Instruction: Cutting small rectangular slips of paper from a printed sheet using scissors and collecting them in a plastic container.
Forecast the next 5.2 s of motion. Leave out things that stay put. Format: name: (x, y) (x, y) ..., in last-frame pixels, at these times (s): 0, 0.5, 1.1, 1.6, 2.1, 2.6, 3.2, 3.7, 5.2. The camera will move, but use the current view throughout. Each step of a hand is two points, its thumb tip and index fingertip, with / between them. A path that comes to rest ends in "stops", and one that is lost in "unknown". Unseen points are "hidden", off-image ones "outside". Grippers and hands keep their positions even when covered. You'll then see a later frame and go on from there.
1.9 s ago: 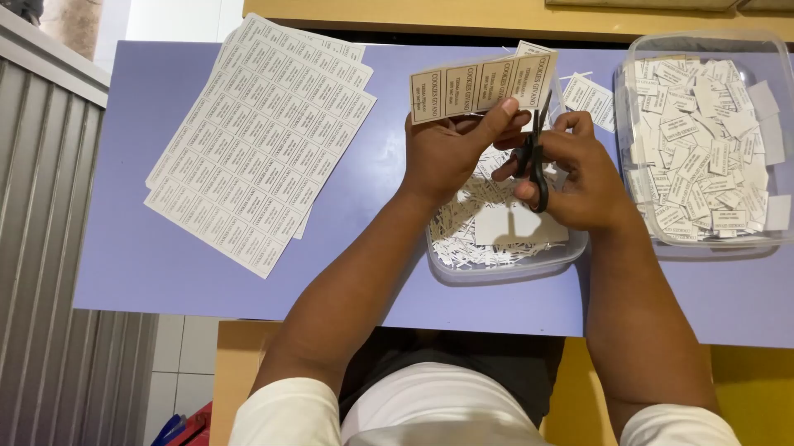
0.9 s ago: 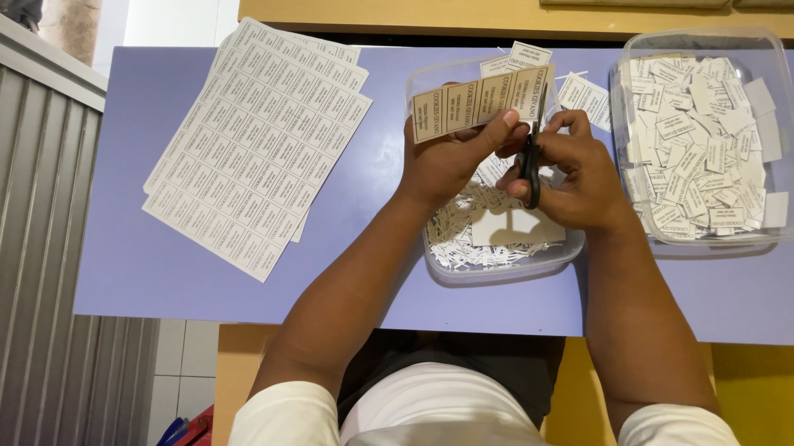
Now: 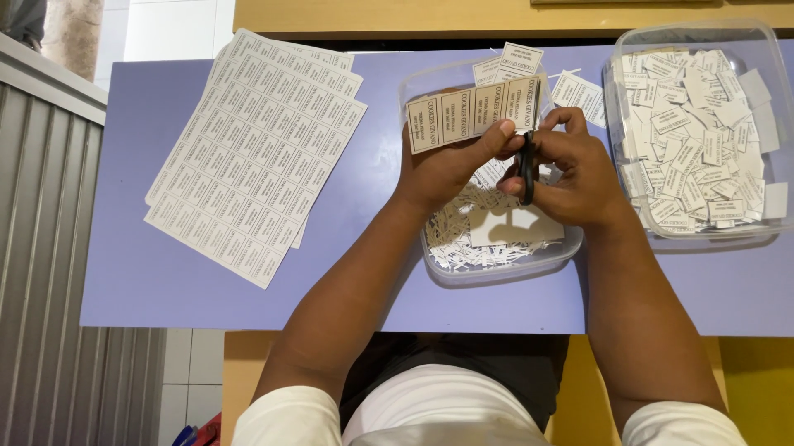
black-handled scissors: (528, 145) (529, 144) (526, 145) (527, 145) (519, 150) (516, 164) (523, 157) (521, 155) (526, 151)
strip of printed paper labels: (474, 113) (473, 111) (466, 113) (468, 118) (450, 97) (469, 99) (484, 104) (482, 106) (491, 118)
left hand: (509, 121)/(514, 126) (515, 121)/(518, 128) (474, 105)/(472, 97) (471, 110)/(466, 102) (462, 95)/(463, 92) (484, 104)/(471, 91) (501, 114)/(490, 107) (499, 115)/(486, 106) (510, 128)/(492, 116)
right hand: (495, 187)/(510, 168) (497, 184)/(514, 166) (493, 184)/(508, 167) (494, 180)/(511, 166) (497, 191)/(490, 160) (496, 204)/(494, 184) (500, 199)/(502, 187) (500, 201)/(504, 190) (501, 194)/(512, 178)

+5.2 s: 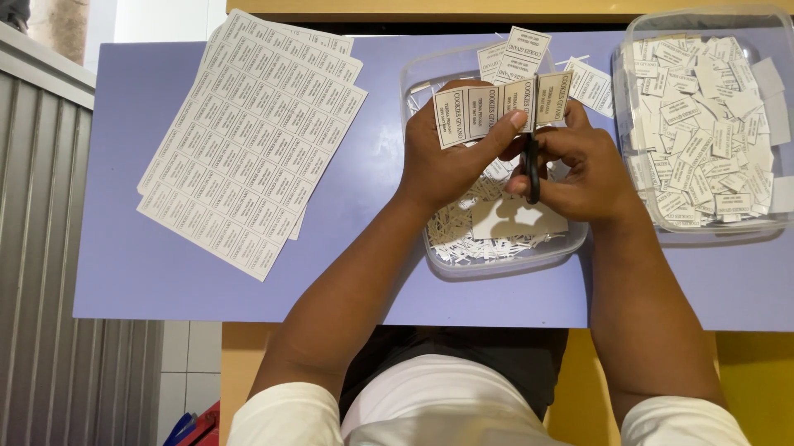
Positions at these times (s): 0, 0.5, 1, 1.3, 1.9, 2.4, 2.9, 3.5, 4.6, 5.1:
black-handled scissors: (532, 144) (532, 143) (532, 143) (551, 135) (579, 108) (553, 121) (558, 121) (606, 102) (524, 146) (528, 147)
strip of printed paper labels: (499, 109) (495, 110) (484, 111) (473, 105) (511, 123) (495, 136) (497, 134) (532, 117) (508, 90) (513, 91)
left hand: (519, 120)/(500, 107) (517, 120)/(496, 104) (515, 120)/(492, 101) (493, 103)/(493, 95) (552, 158)/(537, 114) outside (758, 413)/(742, 374) (521, 141)/(505, 87) (506, 108)/(504, 114) (506, 114)/(503, 116)
right hand: (506, 188)/(518, 172) (502, 189)/(519, 179) (503, 192)/(517, 178) (516, 181)/(516, 154) (530, 137)/(559, 96) (514, 150)/(534, 115) (517, 150)/(538, 118) (550, 133)/(576, 102) (491, 197)/(510, 171) (496, 202)/(511, 174)

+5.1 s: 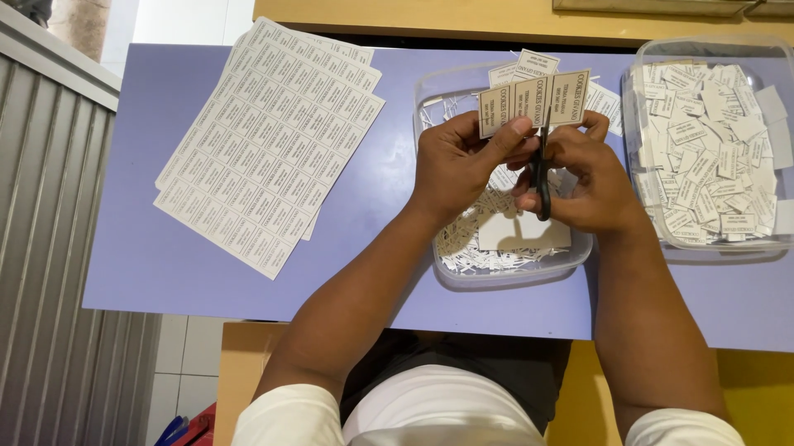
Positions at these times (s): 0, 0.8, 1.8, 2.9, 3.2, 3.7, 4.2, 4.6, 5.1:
strip of printed paper labels: (532, 103) (536, 112) (533, 112) (506, 112) (502, 91) (525, 107) (526, 106) (533, 119) (523, 121)
left hand: (525, 125)/(521, 127) (528, 128)/(527, 130) (504, 121)/(500, 115) (492, 117)/(492, 119) (486, 107)/(491, 96) (508, 123)/(505, 104) (511, 123)/(507, 104) (519, 131)/(516, 113) (502, 124)/(502, 120)

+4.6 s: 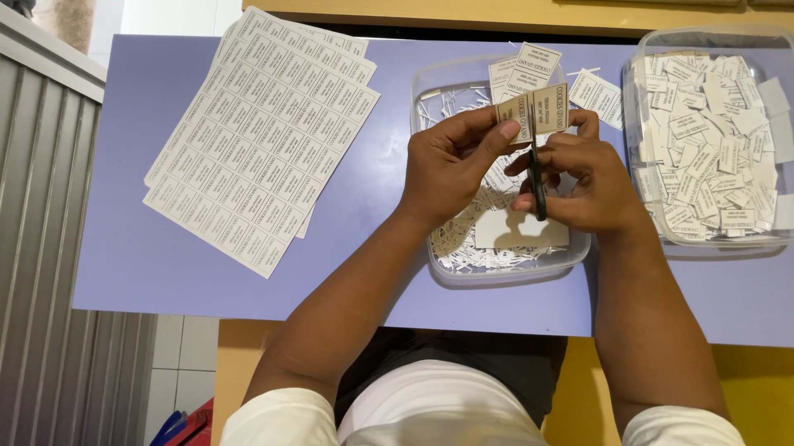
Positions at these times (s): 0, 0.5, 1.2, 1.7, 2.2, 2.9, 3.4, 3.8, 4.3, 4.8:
strip of printed paper labels: (531, 114) (521, 116) (514, 127) (512, 131) (491, 117) (494, 116) (502, 119) (505, 122) (501, 120) (506, 126)
left hand: (517, 126)/(514, 107) (499, 119)/(500, 114) (505, 124)/(503, 127) (506, 125)/(504, 128) (503, 118)/(496, 108) (507, 117)/(503, 111) (511, 124)/(505, 118) (516, 124)/(511, 123) (509, 122)/(508, 119) (517, 127)/(513, 123)

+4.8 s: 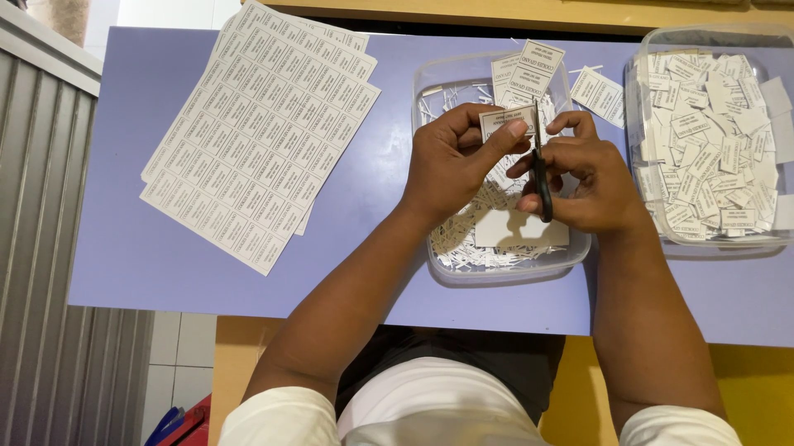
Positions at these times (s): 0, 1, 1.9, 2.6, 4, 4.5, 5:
strip of printed paper labels: (509, 124) (497, 112) (504, 104) (507, 109) (511, 123) stops
left hand: (520, 125)/(515, 120) (506, 112)/(508, 107) (509, 116)/(499, 97) (512, 120)/(501, 99) (510, 125)/(507, 130) stops

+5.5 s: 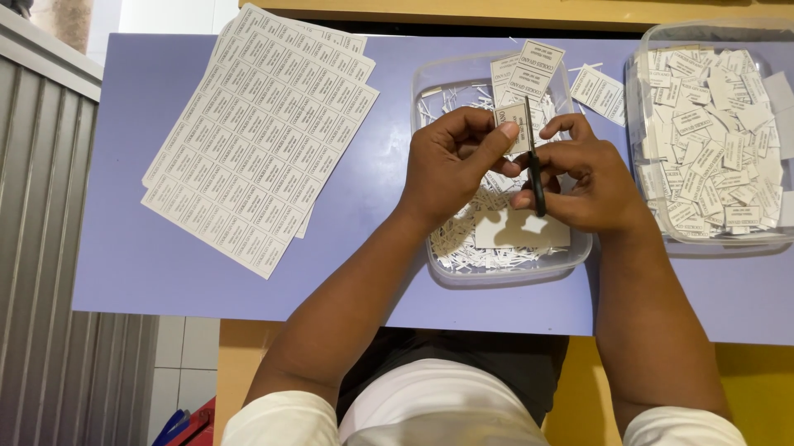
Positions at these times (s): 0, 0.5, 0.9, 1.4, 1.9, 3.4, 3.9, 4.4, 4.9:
strip of printed paper labels: (511, 128) (491, 119) (494, 122) (502, 121) (503, 122) (483, 111) (498, 108) (506, 108) (511, 113)
left hand: (513, 130)/(509, 135) (502, 117)/(499, 111) (502, 125)/(503, 113) (508, 129)/(506, 119) (510, 128)/(507, 120) (503, 123)/(501, 103) (504, 121)/(500, 111) (514, 126)/(505, 112) (513, 127)/(503, 113)
right hand: (510, 201)/(519, 177) (508, 211)/(516, 183) (510, 217)/(517, 189) (513, 217)/(521, 192) (513, 215)/(526, 192) (510, 211)/(518, 184) (512, 215)/(518, 189) stops

